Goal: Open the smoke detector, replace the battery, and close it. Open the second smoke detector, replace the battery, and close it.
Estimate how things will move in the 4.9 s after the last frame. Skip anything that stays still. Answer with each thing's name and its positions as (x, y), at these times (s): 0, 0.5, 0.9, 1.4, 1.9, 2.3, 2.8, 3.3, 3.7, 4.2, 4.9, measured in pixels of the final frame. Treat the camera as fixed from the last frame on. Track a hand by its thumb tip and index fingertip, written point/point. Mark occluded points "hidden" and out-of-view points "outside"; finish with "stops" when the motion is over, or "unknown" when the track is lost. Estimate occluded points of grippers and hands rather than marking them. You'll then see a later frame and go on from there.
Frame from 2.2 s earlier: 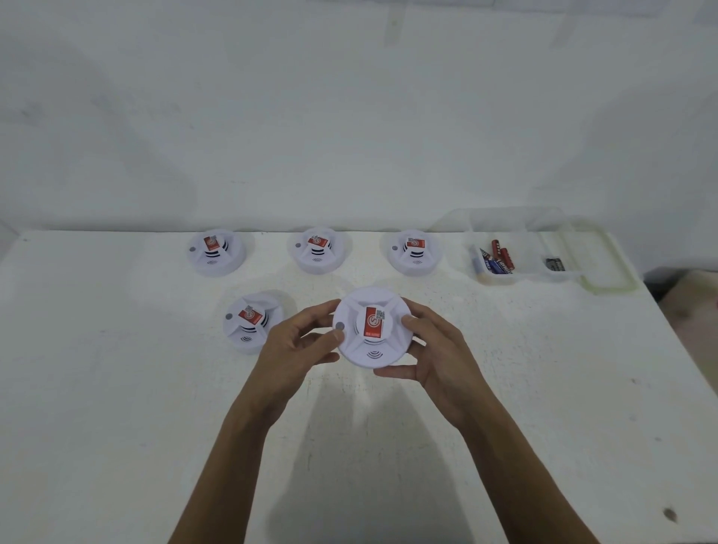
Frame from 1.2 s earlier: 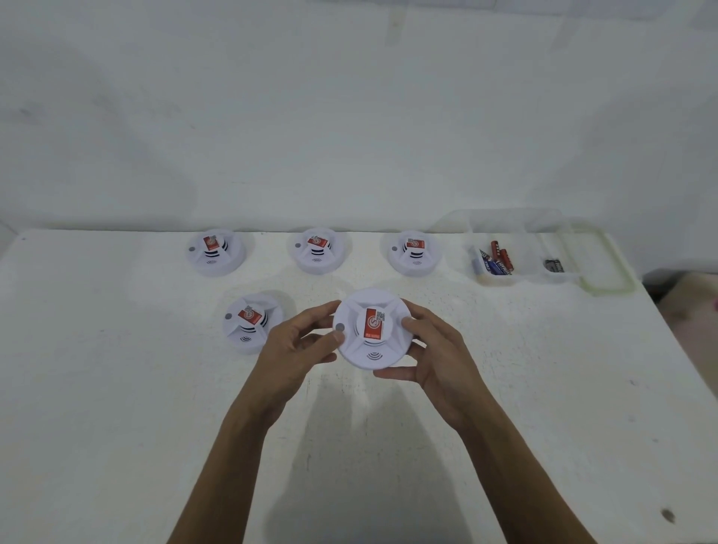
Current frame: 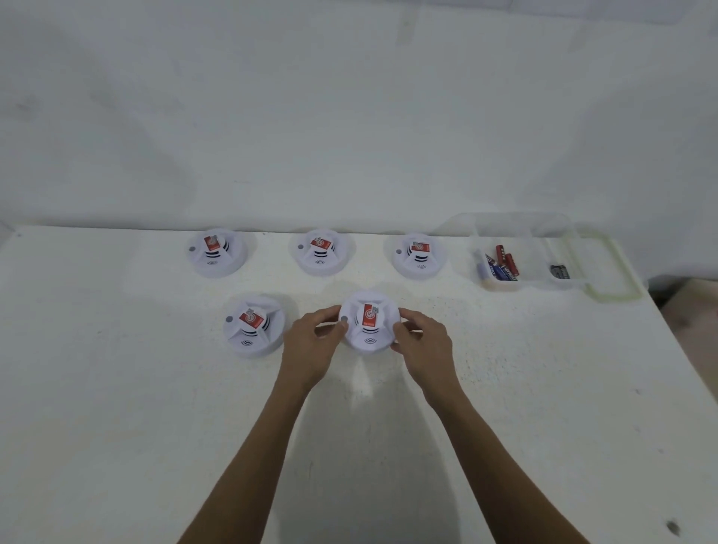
white smoke detector: (254, 324) (254, 324) (254, 324) (254, 326) (276, 325) (304, 329) (336, 349) (342, 359) (337, 353) (336, 356) (336, 359)
white mounting plate: hidden hidden hidden hidden hidden (314, 327) (344, 346) (354, 355) (411, 335) (429, 351) (418, 366)
left hand: (345, 321)/(345, 304) (342, 328)/(337, 313) (296, 321)/(299, 306) (242, 319)/(228, 306) (271, 308)/(260, 302) (270, 305)/(315, 298) (312, 324)/(361, 312) (317, 346)/(362, 328) (313, 320)/(366, 313) (319, 322)/(377, 320) (322, 324)/(380, 322)
right hand: (394, 319)/(393, 310) (392, 326)/(394, 316) (348, 310)/(347, 297) (295, 326)/(290, 333) (298, 320)/(294, 302) (343, 331)/(327, 321) (318, 364)/(367, 314) (323, 360)/(364, 323) (395, 326)/(393, 333) (429, 329)/(424, 346) (407, 372)/(420, 355)

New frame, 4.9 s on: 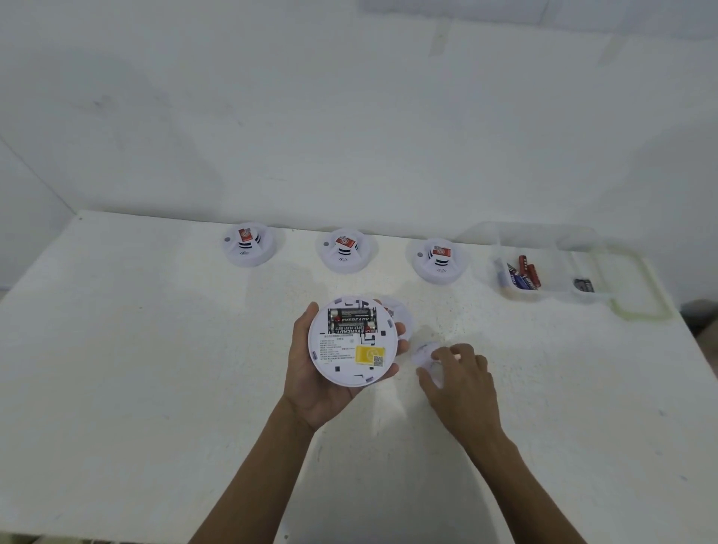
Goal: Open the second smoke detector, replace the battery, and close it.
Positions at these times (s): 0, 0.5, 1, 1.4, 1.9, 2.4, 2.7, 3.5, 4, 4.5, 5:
white smoke detector: (352, 341) (355, 343) (357, 343) (356, 344) (352, 342) (352, 344) (357, 347) (378, 338) (426, 332) (467, 339) (505, 338)
white mounting plate: (431, 361) (436, 370) (442, 379) (446, 386) stops
black AA battery: (352, 328) (352, 328) (355, 331) (353, 331) (375, 315) hidden hidden (428, 296) (562, 268) hidden hidden
black AA battery: (352, 315) (352, 315) (352, 315) (352, 315) (352, 315) hidden hidden (403, 291) (559, 263) hidden hidden
left hand: (341, 308)/(397, 312) (332, 309)/(378, 305) (336, 318)/(379, 309) (338, 308)/(383, 308) (329, 316)/(373, 307) (327, 323)/(363, 311) (308, 335)/(332, 304) (355, 307)/(400, 309) (407, 299)/(448, 304) (448, 310)/(486, 315) (483, 309)/(517, 312)
right hand: (420, 367)/(434, 353) (369, 338)/(372, 331) (372, 329)/(378, 320) (363, 317)/(378, 320) (374, 314)/(390, 306) (355, 327)/(343, 316) (357, 328)/(338, 316) (403, 304)/(404, 289) (554, 259)/(549, 254) (585, 273)/(578, 268) (573, 247)/(566, 241)

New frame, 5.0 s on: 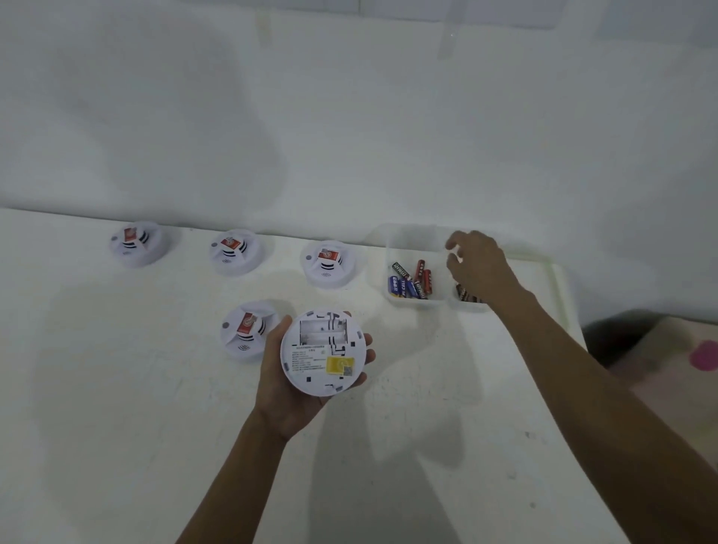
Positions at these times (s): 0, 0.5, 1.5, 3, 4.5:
white smoke detector: (323, 352) (323, 356) (309, 359) (185, 368) (183, 354)
blue and yellow AA battery: hidden (397, 279) (428, 263) hidden (158, 323)
blue and yellow AA battery: hidden hidden (428, 252) hidden (170, 324)
left hand: (308, 321)/(361, 323) (310, 325)/(361, 324) (295, 331)/(345, 329) (164, 335)/(218, 330) (153, 326)/(209, 323)
right hand: (454, 254)/(451, 246) (397, 290)/(411, 287) (425, 252)/(420, 252) (143, 353)/(151, 335) (144, 335)/(151, 307)

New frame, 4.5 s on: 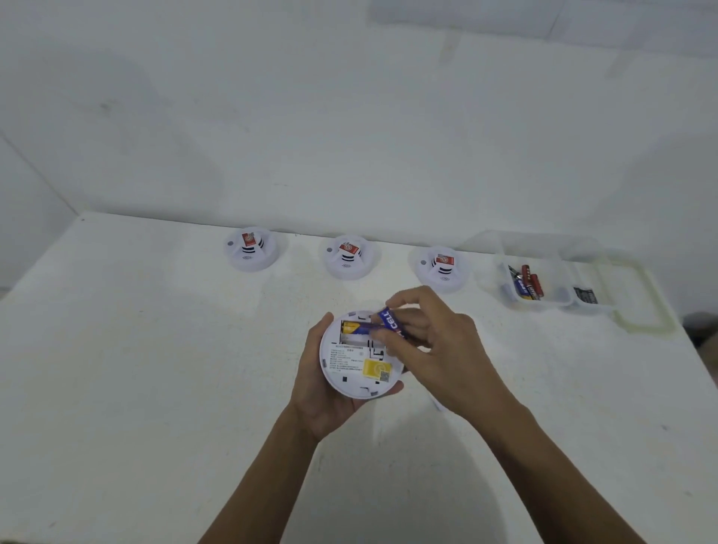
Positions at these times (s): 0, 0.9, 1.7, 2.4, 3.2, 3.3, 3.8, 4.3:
white mounting plate: (439, 404) hidden hidden (435, 370) (427, 340) (426, 334) (380, 349) (374, 349)
blue and yellow AA battery: (392, 322) (368, 330) (361, 333) (361, 336) (361, 336) (361, 336) hidden hidden
left hand: (333, 326)/(377, 324) (335, 324)/(377, 315) (340, 331)/(375, 321) (350, 317)/(396, 322) (344, 320)/(392, 322) (346, 318)/(389, 317) (349, 326)/(378, 318) (353, 321)/(388, 317)
right hand: (376, 332)/(384, 306) (382, 340)/(390, 327) (373, 364)/(388, 335) (426, 372)/(449, 367) (423, 323)/(442, 341) (404, 330)/(432, 341) (344, 358)/(380, 328) (346, 339)/(373, 319)

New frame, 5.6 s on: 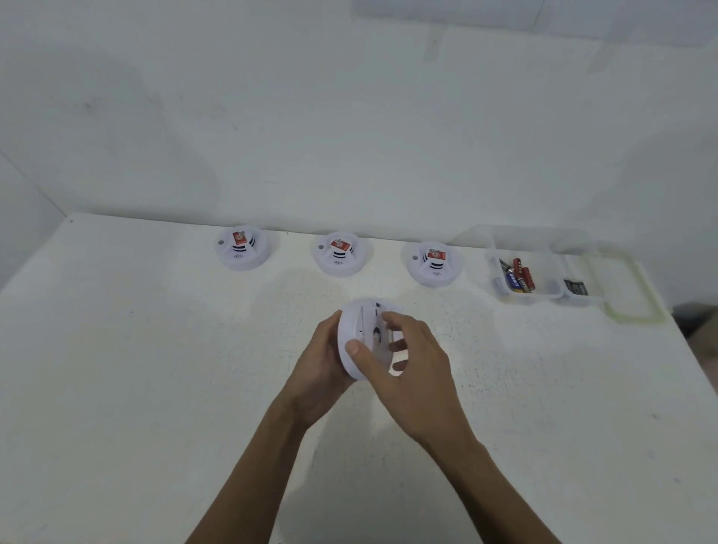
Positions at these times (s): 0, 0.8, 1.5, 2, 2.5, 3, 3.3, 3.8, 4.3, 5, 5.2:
white smoke detector: (368, 339) (385, 343) (387, 345) (387, 345) (388, 344) (388, 345) (389, 344) (387, 343) (386, 342) (360, 334) (334, 325)
left hand: (349, 326)/(371, 318) (355, 333)/(363, 308) (360, 335)/(362, 302) (359, 335)/(361, 302) (357, 335)/(363, 308) (355, 340)/(364, 314) (358, 339)/(366, 315) (356, 338)/(364, 314) (354, 335)/(361, 311) (325, 327)/(333, 308) (296, 321)/(305, 304)
right hand: (347, 344)/(378, 308) (419, 339)/(403, 332) (423, 339)/(406, 328) (425, 337)/(404, 326) (425, 337)/(406, 327) (425, 338)/(412, 332) (425, 338)/(413, 330) (423, 336)/(413, 328) (421, 335)/(412, 327) (392, 330)/(387, 320) (366, 323)/(366, 316)

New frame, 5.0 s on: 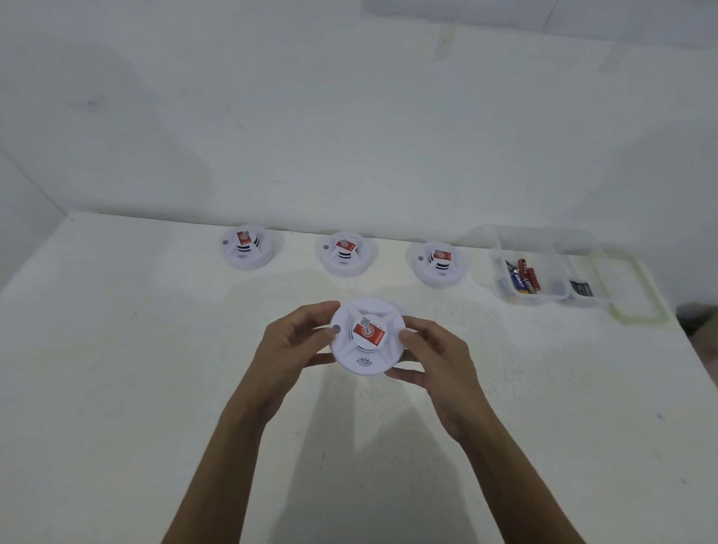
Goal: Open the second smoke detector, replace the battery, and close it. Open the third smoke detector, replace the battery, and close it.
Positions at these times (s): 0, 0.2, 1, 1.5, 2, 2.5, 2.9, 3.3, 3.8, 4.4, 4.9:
white smoke detector: (368, 335) (341, 326) (292, 324) (291, 322) (283, 322) stops
white smoke detector: (440, 264) (440, 264) (440, 264) (440, 264) (440, 264) (444, 261) (451, 260) (503, 300) (563, 345) (548, 345) (561, 341)
left hand: (335, 328)/(343, 309) (305, 322)/(314, 305) (267, 316)/(268, 304) (261, 315)/(265, 304) (335, 272)/(340, 259) (428, 257)/(424, 269) (449, 239)/(423, 244) (491, 265)/(498, 275) (515, 318)/(569, 315) (495, 326)/(512, 318) (513, 315)/(541, 306)
right hand: (402, 331)/(396, 321) (375, 324)/(374, 317) (323, 330)/(318, 336) (322, 332)/(323, 339) (412, 266)/(405, 261) (461, 268)/(458, 270) (471, 260)/(473, 253) (527, 303)/(520, 292) (554, 353)/(576, 311) (554, 351)/(580, 313) (557, 357)/(584, 305)

